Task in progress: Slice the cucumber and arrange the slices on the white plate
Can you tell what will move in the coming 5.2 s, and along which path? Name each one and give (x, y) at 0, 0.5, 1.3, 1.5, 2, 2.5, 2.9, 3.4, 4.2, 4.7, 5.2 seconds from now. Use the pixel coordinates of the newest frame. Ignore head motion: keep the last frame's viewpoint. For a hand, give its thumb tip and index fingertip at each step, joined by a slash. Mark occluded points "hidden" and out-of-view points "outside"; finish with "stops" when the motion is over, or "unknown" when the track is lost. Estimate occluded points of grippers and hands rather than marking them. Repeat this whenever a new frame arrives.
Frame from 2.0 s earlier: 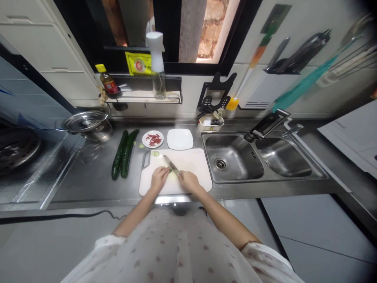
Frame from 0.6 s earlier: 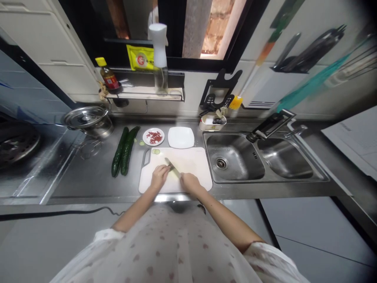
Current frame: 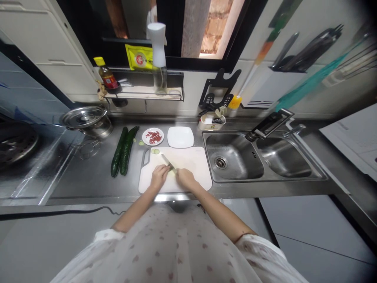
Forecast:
kitchen knife: (171, 166) (171, 166) (171, 166) (171, 166) (171, 166) (172, 167) (174, 170) (170, 166) (170, 166) (171, 167) (178, 175)
right hand: (179, 173)/(177, 173) (178, 173)/(176, 174) (178, 173)/(175, 173) (178, 174)/(176, 174) (179, 174)/(177, 175) (178, 174)/(176, 175) (182, 177)/(179, 178) (177, 172)/(175, 172) (177, 173)/(175, 173) (179, 175)/(177, 175) (184, 182)/(182, 182)

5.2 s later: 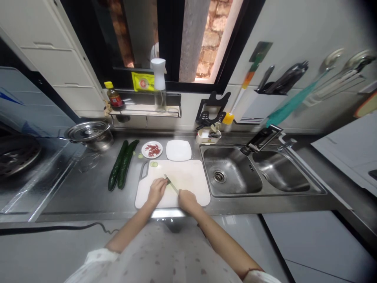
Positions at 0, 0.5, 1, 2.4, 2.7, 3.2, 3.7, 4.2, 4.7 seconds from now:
kitchen knife: (175, 189) (177, 192) (180, 194) (185, 187) (186, 187) (188, 183) (191, 181) (191, 179) (186, 180)
thin cucumber slice: hidden hidden hidden hidden (166, 171) (156, 165) stops
left hand: (166, 183)/(168, 181) (166, 183)/(168, 181) (165, 183)/(168, 181) (177, 180)/(177, 179) (166, 170)/(165, 171) (156, 165)/(155, 164) (154, 164)/(156, 163) (158, 174)/(160, 173) (165, 184)/(165, 180)
right hand: (182, 196)/(179, 196) (184, 199)/(182, 200) (187, 201)/(185, 202) (188, 192)/(188, 184) (193, 193)/(193, 186) (194, 191)/(192, 185) (195, 188)/(195, 187) (194, 186)/(195, 189) (189, 188)/(190, 191)

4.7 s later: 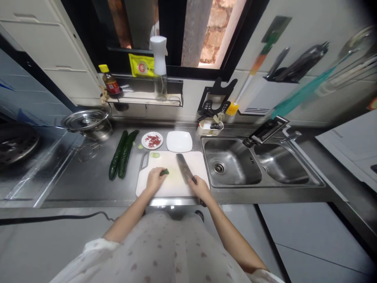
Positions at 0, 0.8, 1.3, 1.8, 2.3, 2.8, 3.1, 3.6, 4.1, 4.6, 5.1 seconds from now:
kitchen knife: (187, 171) (175, 179) (174, 177) (172, 175) (168, 171) (168, 171) (167, 169) (168, 171) stops
right hand: (190, 179)/(190, 181) (183, 187)/(181, 186) (183, 187)/(180, 185) (180, 186)/(178, 185) (177, 181)/(174, 181) (176, 181)/(174, 180) (174, 178)/(172, 177) (175, 179)/(173, 179) (179, 184)/(177, 183) (178, 182)/(176, 182) (177, 180)/(174, 181)

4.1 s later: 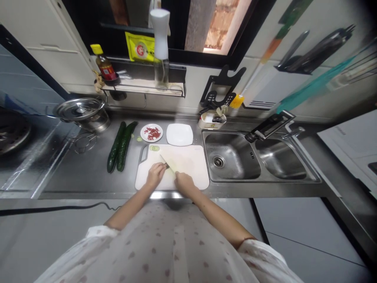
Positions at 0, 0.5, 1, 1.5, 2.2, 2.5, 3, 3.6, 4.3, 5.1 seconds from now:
kitchen knife: (171, 168) (170, 168) (169, 166) (171, 169) (168, 164) (167, 164) (171, 169) (169, 167) (177, 176) (183, 172)
left hand: (165, 168)/(167, 166) (165, 168)/(167, 166) (165, 168)/(167, 166) (165, 168)/(167, 167) (165, 168)/(167, 167) (165, 168)/(167, 166) (165, 168)/(167, 166) (165, 168)/(167, 167) (165, 168)/(167, 167) (159, 166)/(159, 163)
right hand: (179, 178)/(177, 177) (178, 176)/(176, 176) (177, 174)/(174, 174) (179, 178)/(177, 178) (175, 173)/(173, 173) (174, 172)/(172, 171) (179, 178)/(177, 178) (176, 174)/(173, 173) (185, 186)/(183, 184) (193, 180)/(189, 170)

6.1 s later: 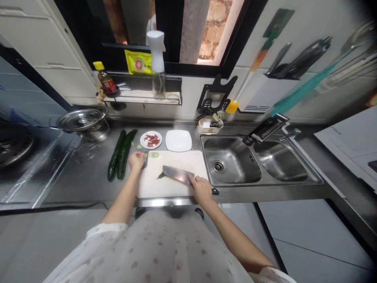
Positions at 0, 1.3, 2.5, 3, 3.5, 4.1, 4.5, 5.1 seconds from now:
kitchen knife: (182, 176) (179, 173) (172, 175) (171, 173) (168, 171) (170, 173) (168, 171) (167, 170)
thin cucumber slice: (145, 156) (154, 155) stops
left hand: (143, 154)/(143, 155) (157, 170)/(158, 168) (164, 175)/(167, 172) stops
right hand: (193, 183)/(189, 175) (185, 181)/(185, 183) (178, 183)/(178, 184) (177, 182)/(176, 182) (174, 179)/(172, 179) (177, 181)/(175, 182) (175, 180)/(173, 179) (173, 178)/(171, 178)

